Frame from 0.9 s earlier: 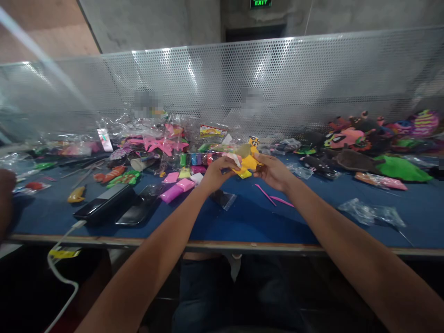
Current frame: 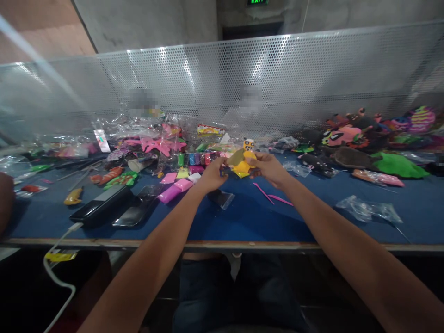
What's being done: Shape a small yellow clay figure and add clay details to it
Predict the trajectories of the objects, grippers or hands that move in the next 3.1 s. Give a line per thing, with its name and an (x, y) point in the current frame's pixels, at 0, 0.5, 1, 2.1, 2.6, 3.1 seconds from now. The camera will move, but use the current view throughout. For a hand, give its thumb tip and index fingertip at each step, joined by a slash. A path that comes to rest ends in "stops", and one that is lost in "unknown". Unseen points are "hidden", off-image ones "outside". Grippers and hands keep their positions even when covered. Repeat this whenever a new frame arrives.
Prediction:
yellow clay figure: (243, 161) (237, 174) (233, 174) stops
left hand: (226, 175)/(230, 163) (216, 172)/(224, 165) unknown
right hand: (242, 163)/(243, 163) (237, 176)/(239, 171) (233, 179)/(235, 176) (244, 183)/(240, 181) stops

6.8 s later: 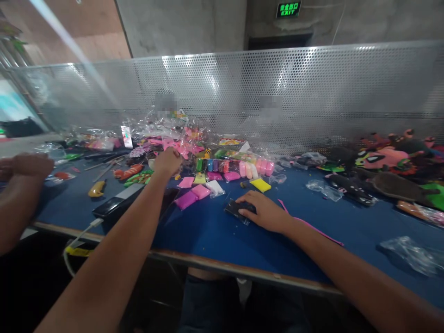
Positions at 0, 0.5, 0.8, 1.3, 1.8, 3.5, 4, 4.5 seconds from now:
right hand: (241, 211)/(236, 204) (242, 211)/(236, 205) (242, 210)/(237, 205) (242, 211)/(237, 205) (242, 210)/(237, 205) (241, 211)/(236, 204) (238, 206)/(234, 199) (233, 174)/(227, 174)

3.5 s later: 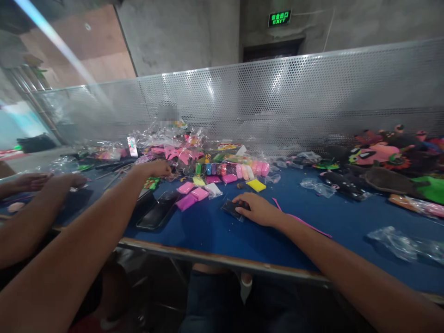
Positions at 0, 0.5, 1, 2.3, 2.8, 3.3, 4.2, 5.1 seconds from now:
black clay packet: (234, 208) (234, 209) (235, 210) (235, 210) (235, 210) (234, 210) (235, 211) (246, 197)
thin metal wire: hidden hidden (222, 170) (264, 206) (260, 218) (262, 221) (266, 228) (264, 226)
left hand: (169, 176)/(167, 180) (154, 166)/(154, 168) (221, 173)/(217, 179) (177, 187)/(177, 191) (178, 184)/(180, 185) (177, 185)/(180, 187) unknown
right hand: (237, 210)/(232, 204) (233, 205)/(230, 199) (226, 176)/(222, 176) (248, 188)/(260, 198) (243, 191)/(251, 200) (235, 202)/(241, 208) (234, 203)/(240, 209) (247, 188)/(246, 181)

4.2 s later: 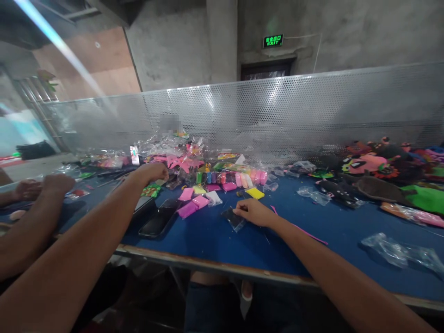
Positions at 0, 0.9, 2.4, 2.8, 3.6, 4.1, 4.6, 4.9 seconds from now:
smartphone: (160, 218) (160, 218) (189, 192) (213, 194) stops
black clay packet: (234, 218) (245, 205) stops
right hand: (234, 211)/(240, 217) (246, 196)/(245, 190) (202, 198)/(201, 193) (212, 201)/(214, 191) (210, 208)/(212, 190) stops

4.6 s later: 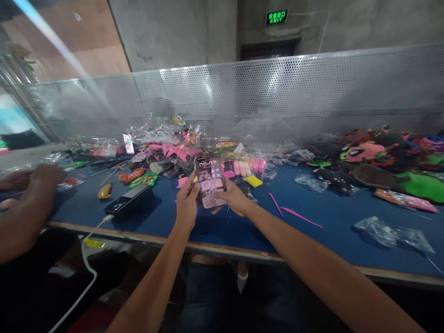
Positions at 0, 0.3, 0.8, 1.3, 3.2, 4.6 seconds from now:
smartphone: (211, 182) (211, 182) (211, 182) (209, 187) (169, 199) (157, 210)
left hand: (201, 183)/(195, 171) (201, 183)/(195, 171) (201, 183)/(196, 172) (201, 183)/(198, 177) (159, 193)/(156, 188) (154, 190)/(153, 190)
right hand: (207, 196)/(210, 178) (208, 195)/(209, 176) (210, 195)/(209, 176) (214, 176)/(209, 180) (223, 170)/(226, 184) (221, 173)/(225, 186)

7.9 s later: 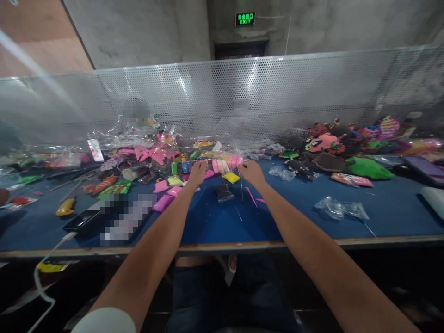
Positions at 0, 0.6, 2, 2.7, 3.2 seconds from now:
left hand: (207, 160)/(207, 171) (212, 166)/(211, 175) (210, 162)/(204, 175) (213, 166)/(212, 171) (219, 172)/(211, 181)

